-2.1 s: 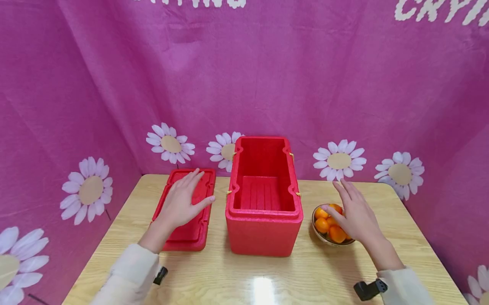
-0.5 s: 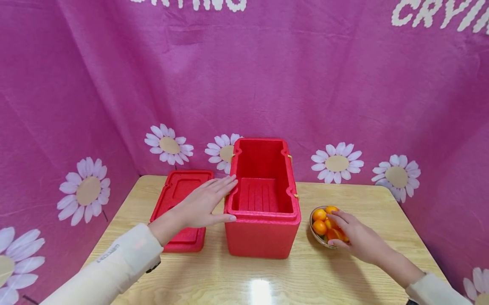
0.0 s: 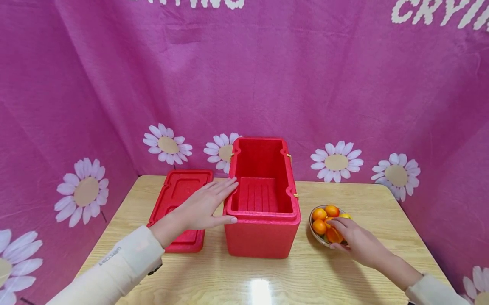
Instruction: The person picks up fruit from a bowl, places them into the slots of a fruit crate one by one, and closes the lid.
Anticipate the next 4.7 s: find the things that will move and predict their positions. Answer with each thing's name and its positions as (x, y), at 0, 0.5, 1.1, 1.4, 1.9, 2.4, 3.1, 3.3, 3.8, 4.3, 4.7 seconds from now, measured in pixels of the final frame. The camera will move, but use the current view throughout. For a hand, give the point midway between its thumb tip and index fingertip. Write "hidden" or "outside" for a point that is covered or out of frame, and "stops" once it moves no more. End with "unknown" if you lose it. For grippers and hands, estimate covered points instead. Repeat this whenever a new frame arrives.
small orange tangerine: (334, 236) (334, 235) (335, 235) (335, 235) (338, 231) (338, 226) (337, 214) (333, 206) (321, 189) (308, 176) (293, 169)
right hand: (328, 231) (328, 232) (331, 234) (332, 233) (334, 230) (335, 224) (333, 210) (330, 204) (321, 187) (308, 175) (294, 168)

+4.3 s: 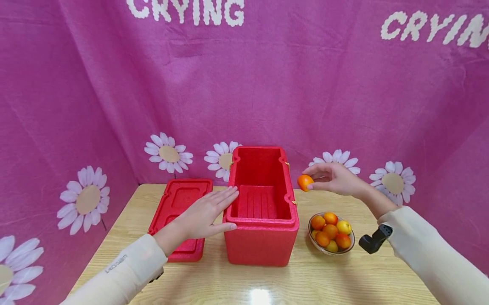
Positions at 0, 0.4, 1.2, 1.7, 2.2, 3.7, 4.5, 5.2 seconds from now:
small orange tangerine: (306, 182) (291, 175) (266, 160) (256, 154) (255, 152) (261, 187) stops
right hand: (306, 182) (292, 175) (269, 160) (260, 152) (257, 151) (262, 155) (297, 175) (315, 209)

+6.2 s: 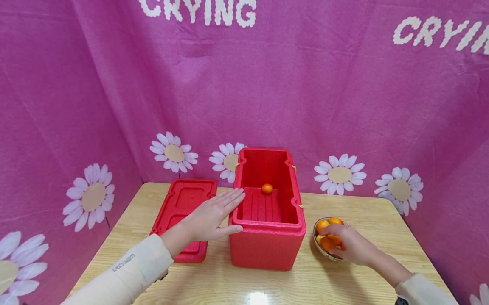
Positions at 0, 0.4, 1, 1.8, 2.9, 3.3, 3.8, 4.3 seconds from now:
small orange tangerine: (327, 243) (328, 245) (328, 245) (329, 244) (323, 227) (321, 221) (320, 214) (318, 207)
right hand: (325, 239) (326, 243) (326, 243) (325, 243) (321, 225) (319, 219) (318, 211) (317, 204)

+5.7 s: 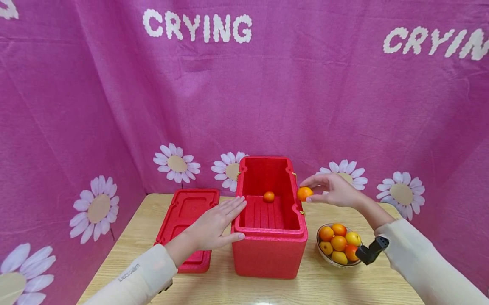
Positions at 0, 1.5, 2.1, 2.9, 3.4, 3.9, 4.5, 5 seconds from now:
small orange tangerine: (305, 194) (265, 176) (255, 170) (253, 175) (255, 181) (251, 193) stops
right hand: (304, 192) (266, 175) (257, 169) (256, 175) (257, 183) (259, 178) (275, 176) (304, 195)

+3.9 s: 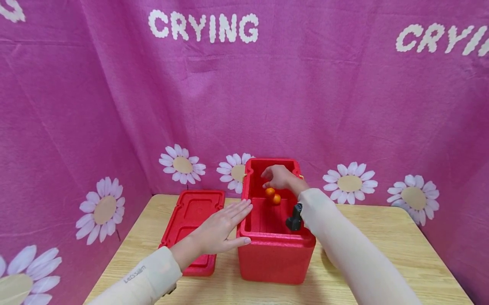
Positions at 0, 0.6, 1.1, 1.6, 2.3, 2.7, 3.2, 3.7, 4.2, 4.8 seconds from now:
yellow-orange tangerine: (347, 249) (347, 249) (347, 249) (347, 249) (347, 249) (346, 248) (346, 248) (346, 248) (345, 247) (342, 239)
right hand: (265, 180) (281, 178) (312, 199) (333, 227) (342, 242) (343, 245) (344, 246) (343, 246) (343, 244) (340, 235)

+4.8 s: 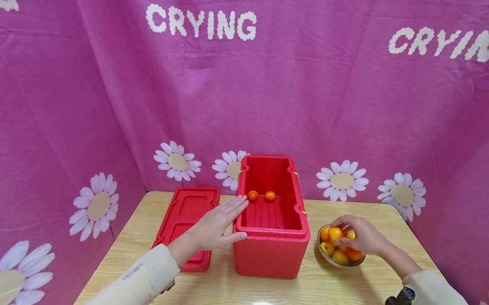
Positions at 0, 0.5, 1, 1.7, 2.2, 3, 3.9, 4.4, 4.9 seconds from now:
yellow-orange tangerine: (335, 234) (332, 223) (328, 213) (324, 203) (320, 198) (305, 186) (292, 181) (277, 179) (266, 176)
right hand: (333, 231) (329, 221) (325, 212) (321, 202) (317, 196) (304, 186) (291, 181) (278, 178) (267, 174)

